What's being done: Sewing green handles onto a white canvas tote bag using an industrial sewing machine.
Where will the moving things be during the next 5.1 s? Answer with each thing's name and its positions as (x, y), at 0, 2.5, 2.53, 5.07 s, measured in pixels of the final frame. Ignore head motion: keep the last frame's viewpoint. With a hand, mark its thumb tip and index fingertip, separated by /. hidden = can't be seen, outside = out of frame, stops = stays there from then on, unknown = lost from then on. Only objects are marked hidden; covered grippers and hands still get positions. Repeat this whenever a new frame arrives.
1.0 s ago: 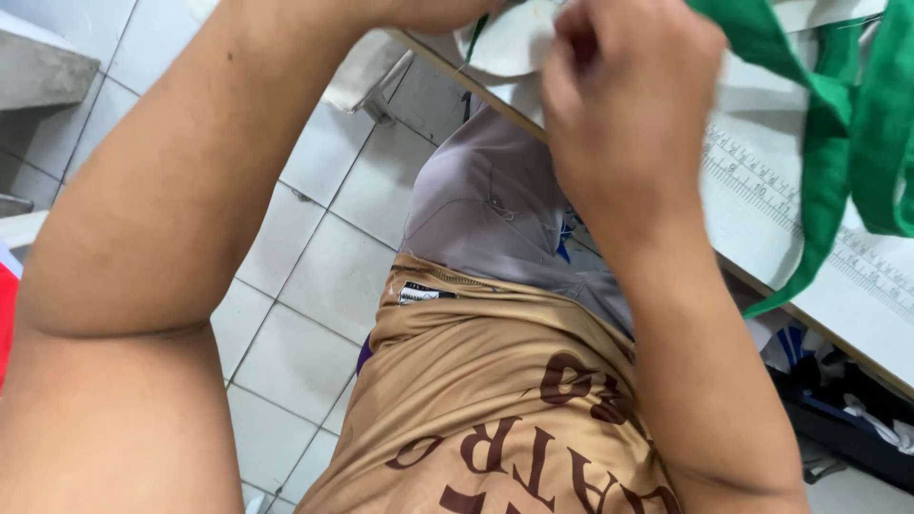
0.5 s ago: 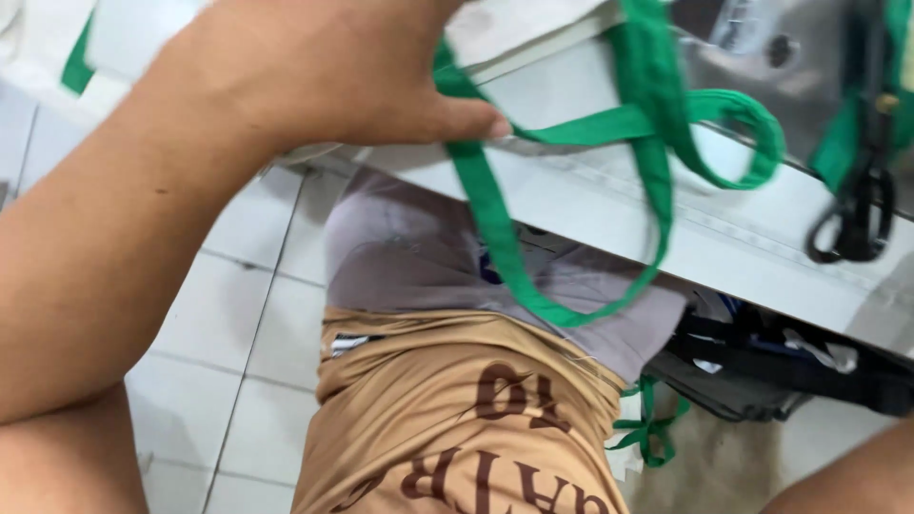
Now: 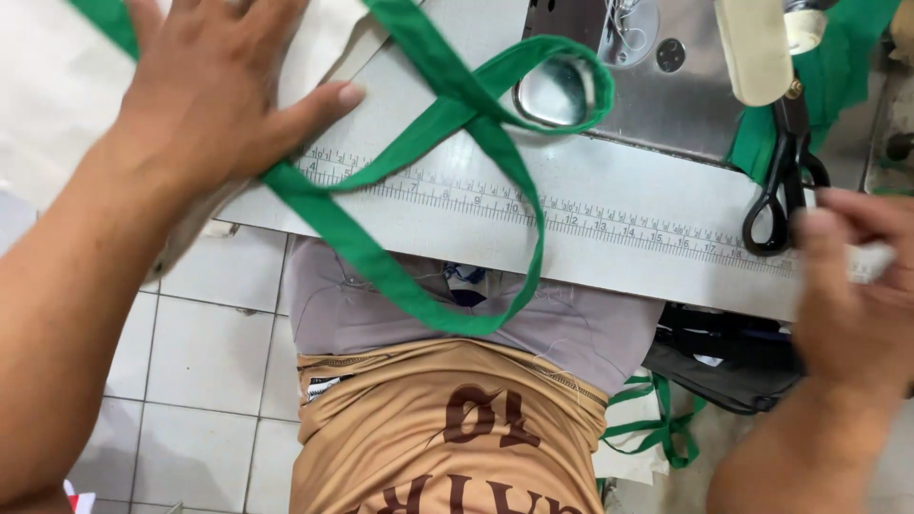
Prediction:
white canvas tote bag with green handles: hidden (421, 101) (429, 91) (354, 35)
right hand: (826, 208)/(829, 199) (568, 211)/(583, 140) (570, 205)/(586, 134) (728, 3)/(747, 18)

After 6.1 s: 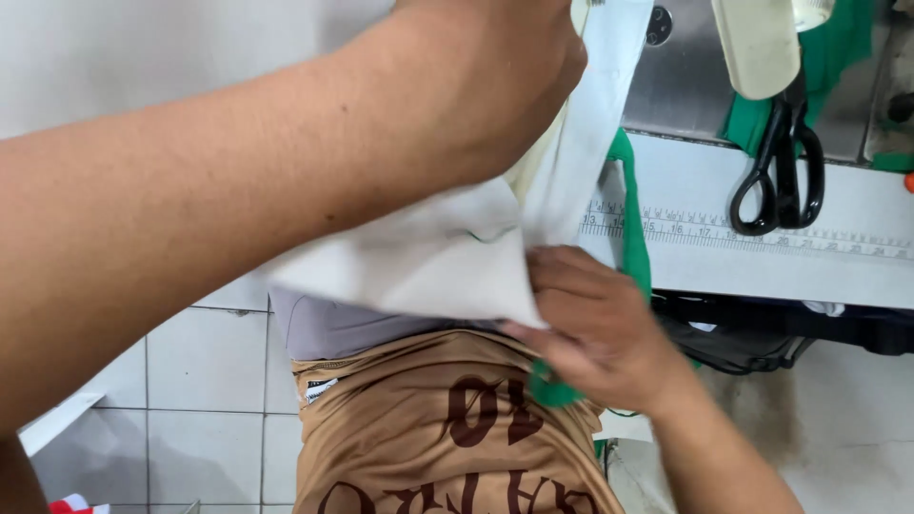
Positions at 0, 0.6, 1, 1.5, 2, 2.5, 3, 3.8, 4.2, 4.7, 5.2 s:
white canvas tote bag with green handles: (343, 100) (326, 132) (329, 138) (329, 141) (331, 141) (340, 146) (331, 135) (313, 134) (306, 132) (410, 127) (434, 106)
green fabric strip: (894, 161) (894, 161) (894, 161) (894, 161) (894, 161) (894, 161) (894, 161) (894, 161) outside outside outside
left hand: (497, 97)/(483, 101) (511, 167)/(552, 118) (553, 195)/(531, 177) (565, 295)/(543, 274) (581, 315)/(549, 301) (537, 180)/(531, 190) (541, 221)/(569, 147) (512, 227)/(554, 138) (524, 218)/(556, 134) (543, 212)/(572, 120) (552, 203)/(581, 112)
right hand: (506, 289)/(510, 295) (693, 214)/(699, 226) (563, 212)/(574, 225) (559, 187)/(592, 164) (566, 188)/(586, 171) (567, 218)/(582, 242) (543, 249)/(535, 227) (560, 176)/(578, 95) (574, 161)/(590, 89) outside outside

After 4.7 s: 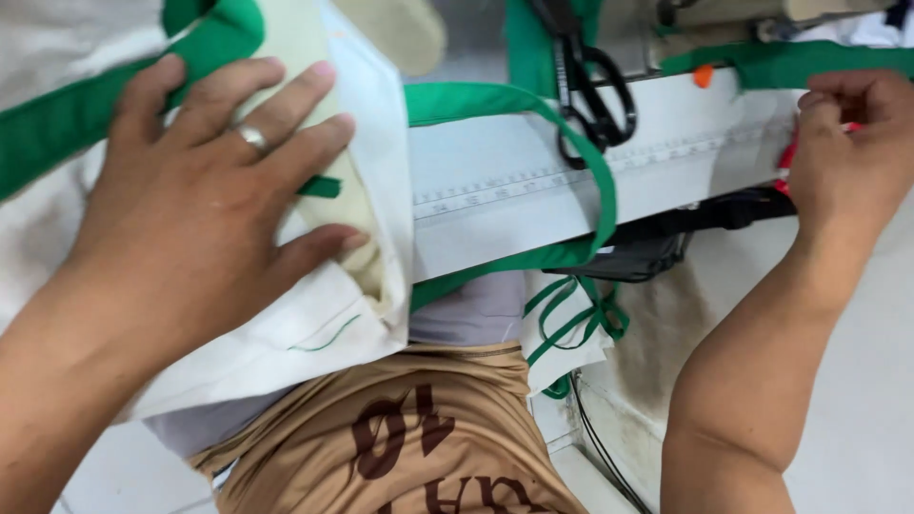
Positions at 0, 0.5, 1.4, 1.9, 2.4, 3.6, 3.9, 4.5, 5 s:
white canvas tote bag with green handles: (143, 200) (152, 171) outside outside outside (5, 196) outside outside outside
green fabric strip: (807, 64) (872, 52) (330, 259) (360, 302) (366, 311) (378, 218) (367, 211) (350, 211) (351, 209)
left hand: (348, 239)/(335, 133) (342, 233)/(332, 126) (266, 258)/(230, 196) (314, 310)/(337, 251) (288, 284)/(267, 335) (271, 55)/(271, 66) (277, 68)/(274, 81) (300, 119)/(268, 92) (303, 136)/(274, 95)
right hand: (828, 104)/(815, 85) outside/(897, 119) (407, 250)/(407, 209) (389, 232)/(416, 209) (396, 250)/(405, 204) (319, 65)/(333, 103) (353, 95)/(335, 102) (349, 111)/(360, 104) (363, 126)/(352, 86)

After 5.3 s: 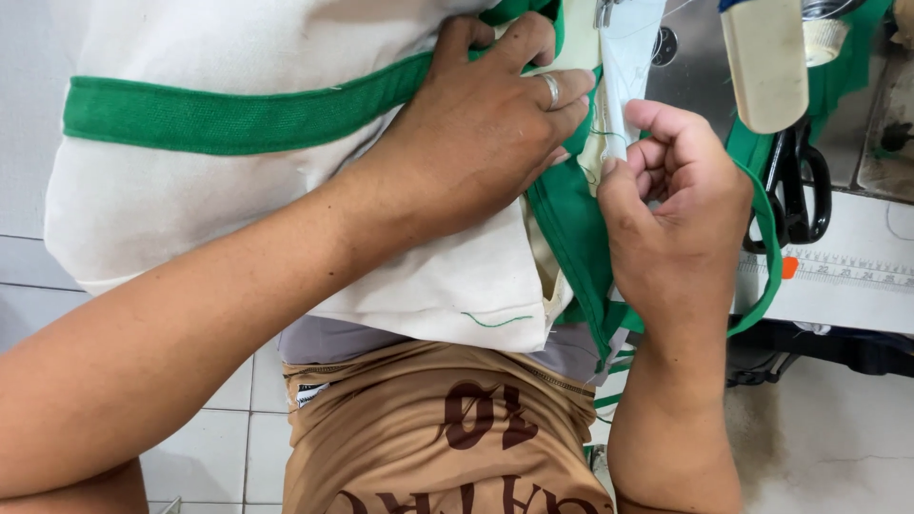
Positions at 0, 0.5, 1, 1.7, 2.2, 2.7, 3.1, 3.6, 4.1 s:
white canvas tote bag with green handles: (300, 150) (310, 161) (313, 160) (299, 165) (311, 160) (314, 141) stops
left hand: (557, 157)/(552, 121) (576, 144)/(579, 94) (559, 120)/(559, 134) (571, 126)/(552, 126) (577, 144)/(561, 123) (567, 156)/(566, 132) (576, 155)/(573, 110) (577, 157)/(577, 112) (568, 160)/(586, 115)
right hand: (618, 158)/(625, 113) (608, 180)/(602, 126) (605, 182)/(585, 141) (610, 178)/(619, 136) (603, 193)/(585, 147) (593, 198)/(577, 162) (606, 196)/(587, 149) (600, 198)/(583, 151) (615, 117)/(611, 91)

